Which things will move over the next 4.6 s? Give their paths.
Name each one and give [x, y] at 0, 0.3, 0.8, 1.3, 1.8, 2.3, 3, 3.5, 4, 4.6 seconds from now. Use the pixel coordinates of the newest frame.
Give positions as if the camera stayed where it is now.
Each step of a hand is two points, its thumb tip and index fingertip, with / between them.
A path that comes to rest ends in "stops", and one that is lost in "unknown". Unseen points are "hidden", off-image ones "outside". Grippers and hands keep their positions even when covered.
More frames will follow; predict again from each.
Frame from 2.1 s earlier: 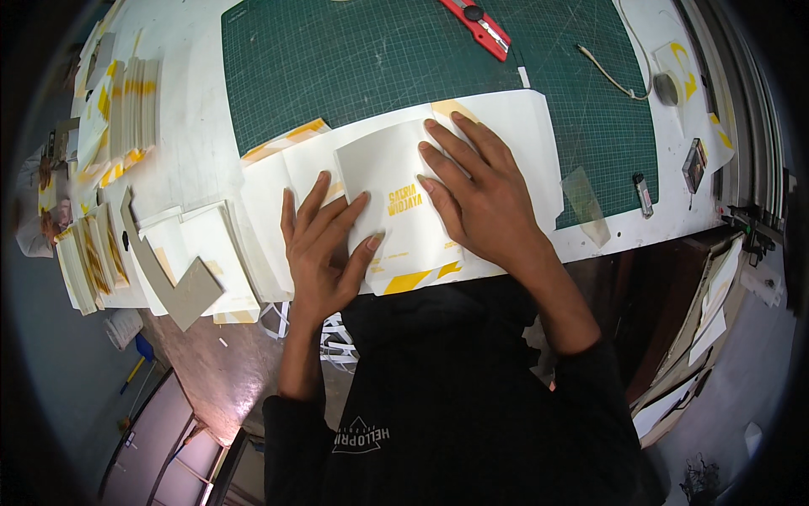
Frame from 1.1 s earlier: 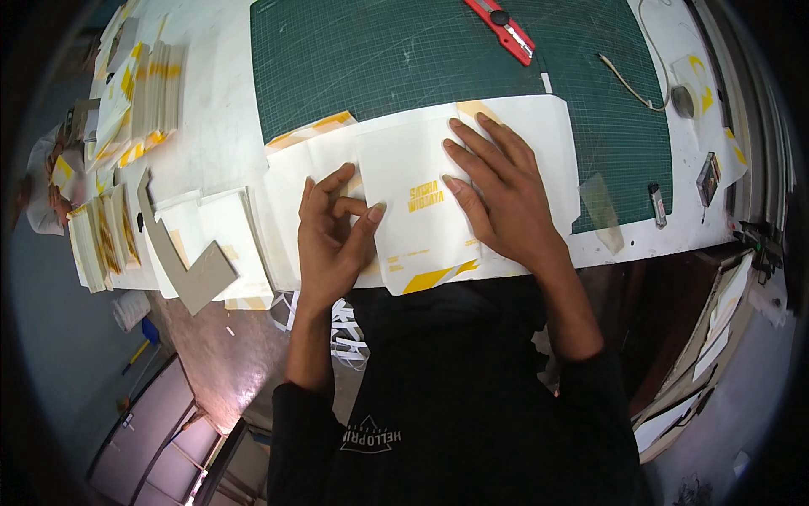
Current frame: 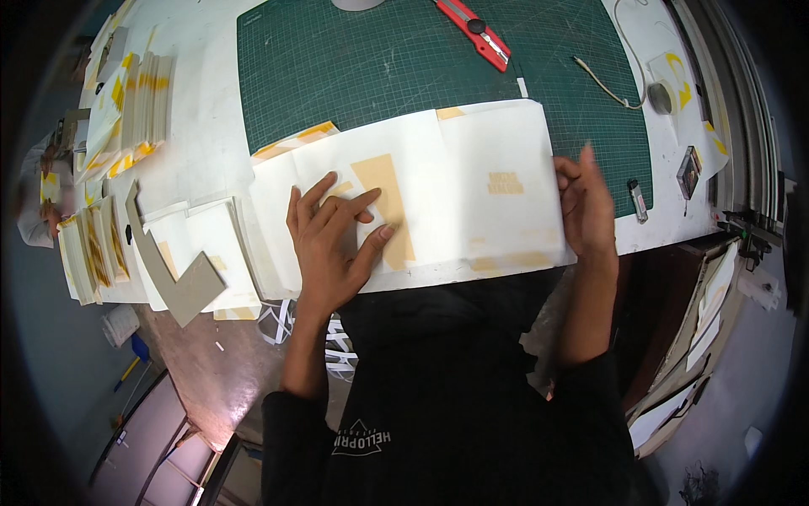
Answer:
white paper sheet with yellow print: [415, 202] [413, 200] [414, 199] [414, 198] [414, 197] [416, 198] [389, 203] [387, 210] stops
right hand: [582, 145]/[533, 160] [536, 178]/[539, 188] [537, 187]/[547, 195] [535, 198]/[546, 203] [523, 229]/[539, 220] [513, 245]/[538, 229] [441, 270]/[417, 245] [448, 272]/[429, 252] [450, 247]/[443, 210] [428, 193]/[421, 166]

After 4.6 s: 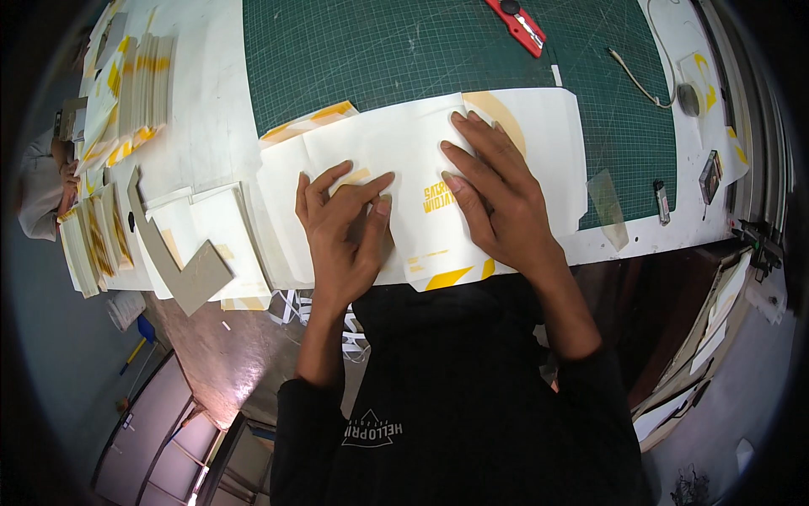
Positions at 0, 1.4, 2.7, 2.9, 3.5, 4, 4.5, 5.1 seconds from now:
left hand: [384, 204]/[388, 180] [373, 203]/[381, 182] [370, 198]/[383, 181] [395, 211]/[379, 179] [397, 216]/[381, 180] [396, 216]/[382, 180] [396, 225]/[385, 180] [395, 232]/[384, 180]
right hand: [455, 181]/[448, 152] [442, 182]/[451, 140] [476, 231]/[455, 144] [470, 228]/[453, 143] [476, 234]/[451, 143] [477, 232]/[451, 142] [476, 226]/[454, 143] [481, 235]/[458, 146]

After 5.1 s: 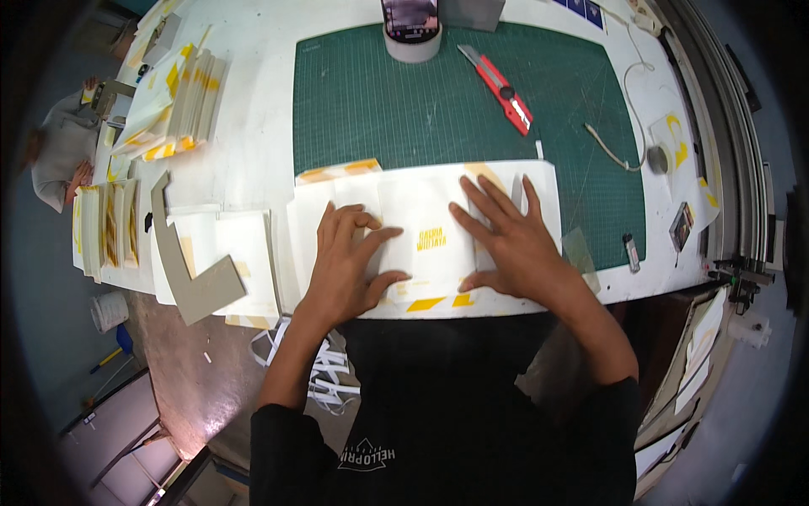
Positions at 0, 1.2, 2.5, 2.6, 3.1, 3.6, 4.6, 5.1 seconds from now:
clear plastic scraper: [579, 254] [579, 254] [579, 254] [579, 254] [579, 254] [579, 254] [465, 160] [471, 289]
left hand: [397, 276]/[393, 230] [452, 284]/[459, 217] [457, 288]/[448, 213] [457, 288]/[447, 211] [455, 286]/[447, 209] [453, 284]/[445, 207] [456, 286]/[440, 203] [457, 294]/[438, 202]
right hand: [470, 285]/[456, 207] [468, 289]/[460, 196] [465, 254]/[465, 206] [466, 235]/[471, 191] [461, 179]/[476, 139] [503, 287]/[535, 227] [471, 172]/[468, 150] [490, 304]/[486, 295]

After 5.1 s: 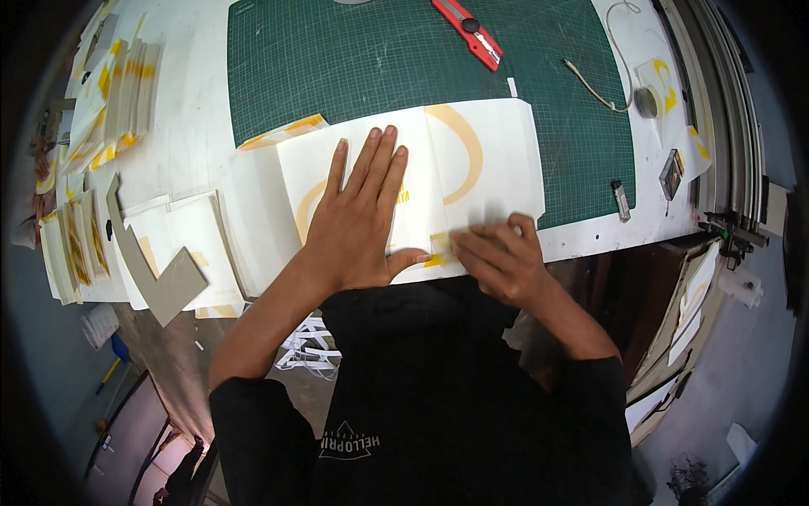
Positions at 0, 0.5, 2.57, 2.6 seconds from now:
white paper sheet with yellow print: [373, 196] [357, 207] [410, 192] [415, 192]
clear plastic scraper: [445, 247] [551, 195] hidden hidden
left hand: [430, 253]/[398, 151] [368, 214]/[340, 141] [441, 223]/[466, 178] [442, 224]/[466, 177]
right hand: [468, 259]/[463, 251] [532, 209]/[543, 188] [518, 176]/[520, 161] [519, 176]/[520, 159]

